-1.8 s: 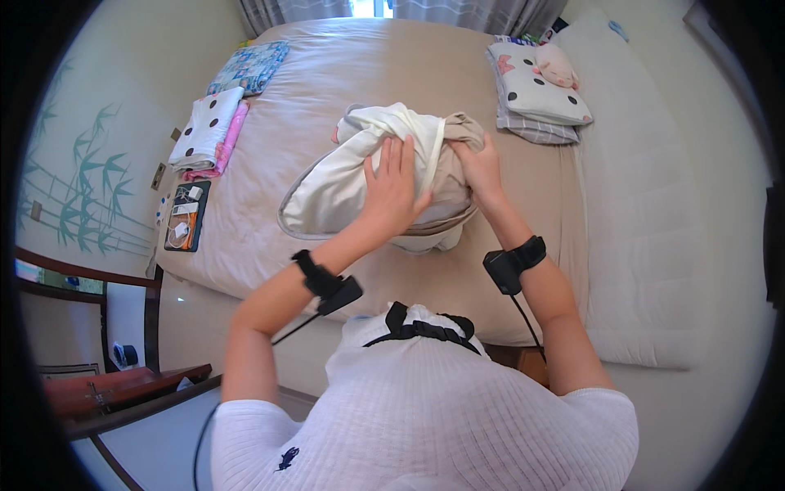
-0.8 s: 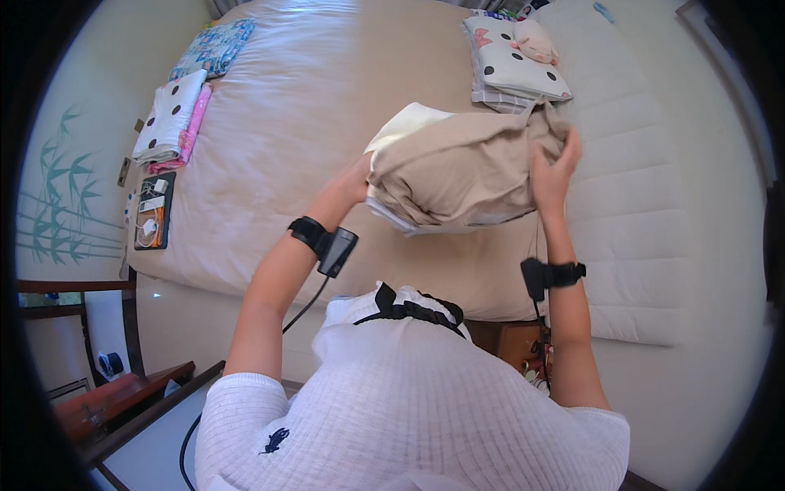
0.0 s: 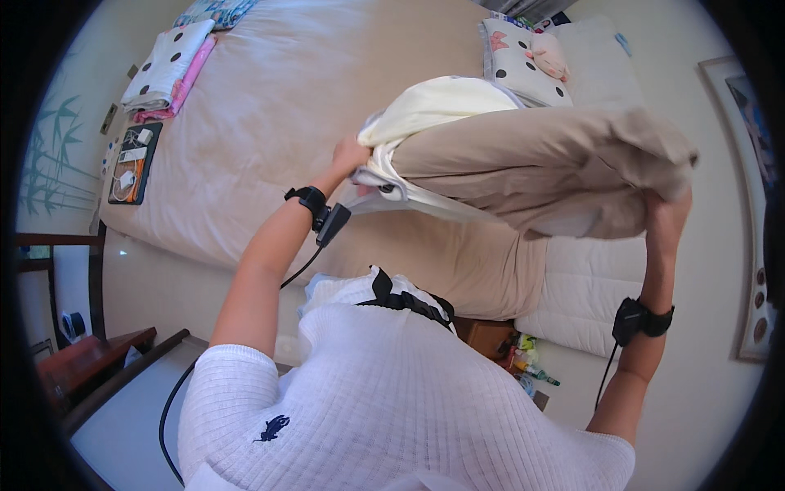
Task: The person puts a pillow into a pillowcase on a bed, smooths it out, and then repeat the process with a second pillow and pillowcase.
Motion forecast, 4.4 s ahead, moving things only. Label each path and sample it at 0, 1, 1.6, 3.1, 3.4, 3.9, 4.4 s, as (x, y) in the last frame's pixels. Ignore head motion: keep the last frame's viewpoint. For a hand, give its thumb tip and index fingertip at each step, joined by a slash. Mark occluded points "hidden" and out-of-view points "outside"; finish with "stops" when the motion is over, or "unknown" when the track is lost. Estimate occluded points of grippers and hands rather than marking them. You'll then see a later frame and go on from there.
white polka-dot pillow cover with pink bows: (415, 123) (387, 254) (397, 180) (366, 247) (366, 235) (320, 141) (256, 162)
beige pillowcase: (540, 169) (501, 298) (504, 278) (472, 271) (477, 264) (467, 183) (414, 258)
white pillow: (521, 169) hidden hidden hidden hidden (451, 179) (409, 257)
left hand: (370, 147)/(363, 139) (338, 234)/(340, 244) (270, 107)/(273, 100) (388, 180)/(392, 178) (360, 141)/(359, 142) (215, 96)/(212, 97) (264, 80)/(267, 77)
right hand: (642, 173)/(655, 148) (469, 321)/(470, 301) (542, 250)/(543, 235) (466, 249)/(468, 236) (469, 249)/(472, 242) (555, 250)/(559, 246) (446, 279)/(453, 264)

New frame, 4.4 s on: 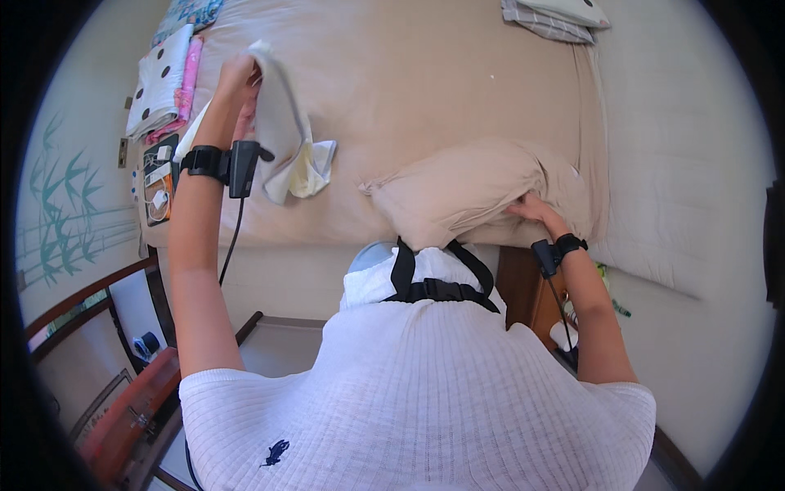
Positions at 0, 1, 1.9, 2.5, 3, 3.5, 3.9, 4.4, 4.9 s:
white polka-dot pillow cover with pink bows: (280, 137) (337, 97) stops
beige pillowcase: (472, 190) (473, 141) (424, 134) (435, 121) outside (464, 135) (463, 162) (487, 160) (510, 177)
white pillow: (466, 190) (469, 141) (429, 141) (483, 124) (503, 66) (517, 95) (535, 124) (634, 155) (597, 166)
left hand: (252, 61)/(255, 57) (351, 134)/(354, 136) (437, 133)/(432, 136) (429, 126)/(423, 126) outside (365, 85)/(363, 81) (478, 84)/(471, 43) (425, 63)/(433, 57) (519, 158)/(517, 162)
right hand: (509, 207)/(512, 188) (554, 154)/(545, 149) (481, 133)/(489, 135) (503, 113)/(496, 115) (547, 68)/(533, 28) (596, 132)/(593, 111) (609, 139)/(623, 150) (700, 131)/(700, 139) (620, 164)/(616, 148)

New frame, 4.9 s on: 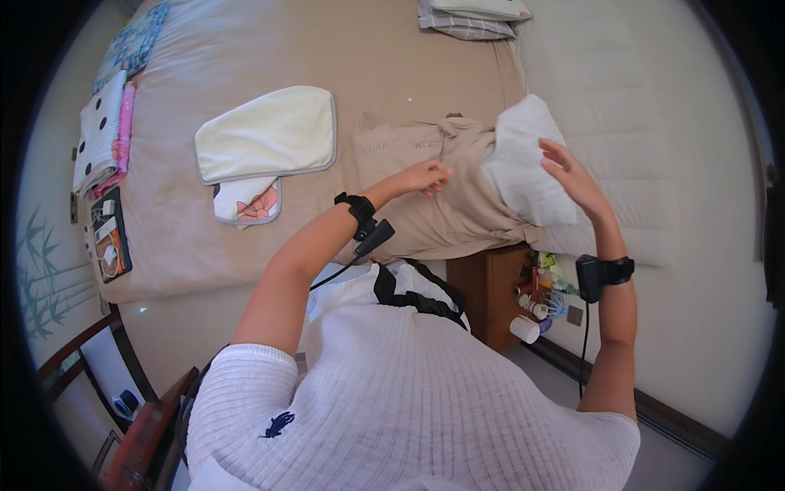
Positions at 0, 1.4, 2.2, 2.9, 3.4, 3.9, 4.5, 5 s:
beige pillowcase: (435, 190) (424, 190) (413, 181) (351, 173) (343, 177) stops
white pillow: (521, 166) (523, 159) (554, 140) (483, 181) (461, 174) (457, 171) stops
left hand: (442, 170)/(441, 174) (368, 141)/(350, 137) (269, 124)/(278, 123) (207, 145)/(206, 140) (305, 219)/(319, 230) (321, 232)/(325, 229) (336, 227)/(347, 230) (340, 228)/(344, 219)
right hand: (546, 160)/(541, 144) (492, 166)/(489, 152) (500, 176)/(488, 159) (509, 147)/(513, 141) (460, 219)/(461, 223) (449, 220)/(456, 183) (451, 208)/(451, 193) (456, 207)/(461, 200)

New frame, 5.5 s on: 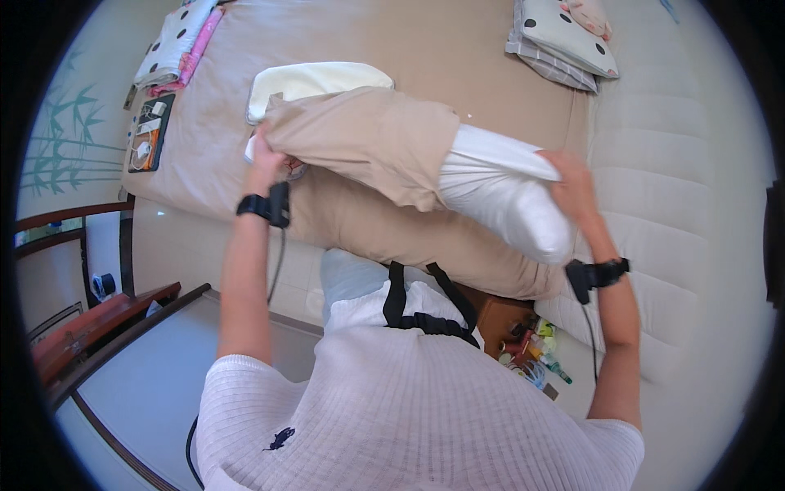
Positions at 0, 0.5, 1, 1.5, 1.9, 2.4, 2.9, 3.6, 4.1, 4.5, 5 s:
beige pillowcase: (374, 141) (348, 156) (302, 25) (283, 111) (294, 121) (270, 113) (242, 143) (258, 173) (237, 21) (279, 69) (285, 93)
white pillow: (488, 184) (413, 199) stops
left hand: (282, 145)/(270, 121) (274, 42)/(274, 35) unknown
right hand: (559, 177)/(547, 157) (559, 220)/(560, 196) (377, 114)/(376, 77) (340, 161)/(337, 160) (325, 186)/(324, 185) (297, 163)/(288, 134) (290, 180)/(291, 171) (266, 205)/(262, 197) (190, 118)/(202, 131) (258, 153)/(256, 161) (279, 135)/(269, 147)

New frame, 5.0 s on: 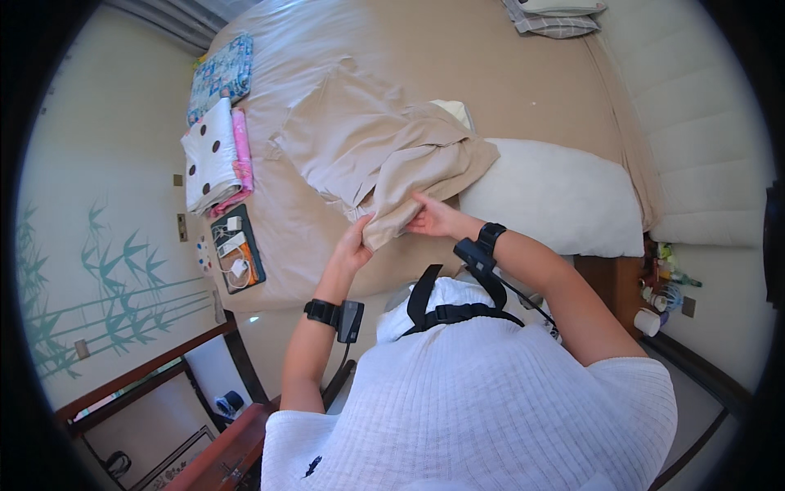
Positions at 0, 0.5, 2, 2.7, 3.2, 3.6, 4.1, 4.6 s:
beige pillowcase: (380, 153) (378, 194) (351, 164) stops
white pillow: (552, 199) (552, 199) (552, 199) (533, 196) (524, 185) (453, 187) (398, 208) (401, 206)
left hand: (370, 215)/(382, 215) (355, 306)/(358, 307) (348, 267)/(351, 268) (474, 248)/(478, 263) (469, 210)/(473, 211) (404, 233)/(397, 226) (358, 232)/(355, 227) (396, 242)/(390, 208)
right hand: (413, 192)/(402, 207) (482, 229)/(476, 234) (477, 197)/(472, 200) (541, 160)/(539, 144) (537, 150)/(534, 148) (498, 173)/(498, 159) (452, 180)/(456, 169) (425, 226)/(411, 194)

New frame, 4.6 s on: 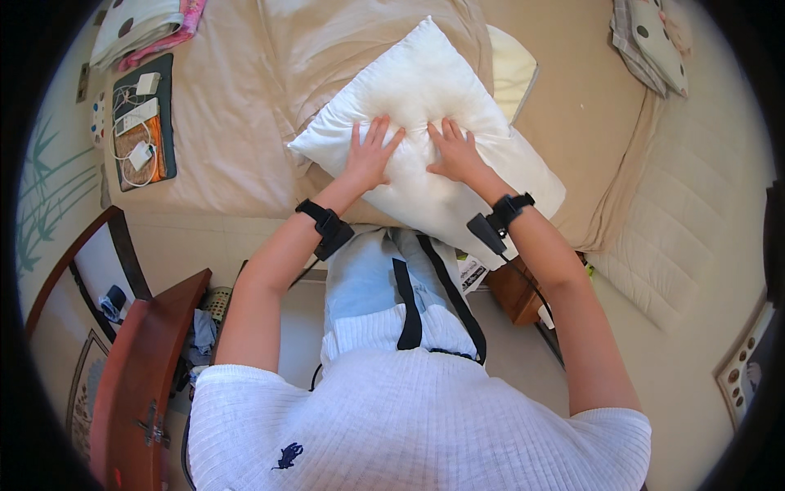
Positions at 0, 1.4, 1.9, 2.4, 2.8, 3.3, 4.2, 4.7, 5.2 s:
beige pillowcase: (356, 49) (356, 49) (356, 49) (356, 49) (369, 38) (371, 37) (434, 26) (383, 33) (445, 24)
white pillow: (427, 145) (460, 172) (446, 169) (462, 159) (450, 156) (420, 164) (475, 181) (510, 219) (556, 225)
left hand: (389, 178)/(402, 134) (324, 192)/(313, 185) (370, 170)/(367, 166) (430, 171)/(420, 161) (339, 114)/(332, 103) (346, 74)/(338, 77) (437, 171)/(427, 152) (541, 116)/(560, 89) (561, 111)/(555, 103)
right hand: (432, 173)/(432, 126) (452, 156)/(444, 145) (448, 105)/(448, 93) (438, 158)/(457, 133) (468, 175)/(468, 149) (436, 188)/(426, 172) (501, 92)/(518, 57) (484, 129)/(505, 95) (497, 139)/(537, 100)

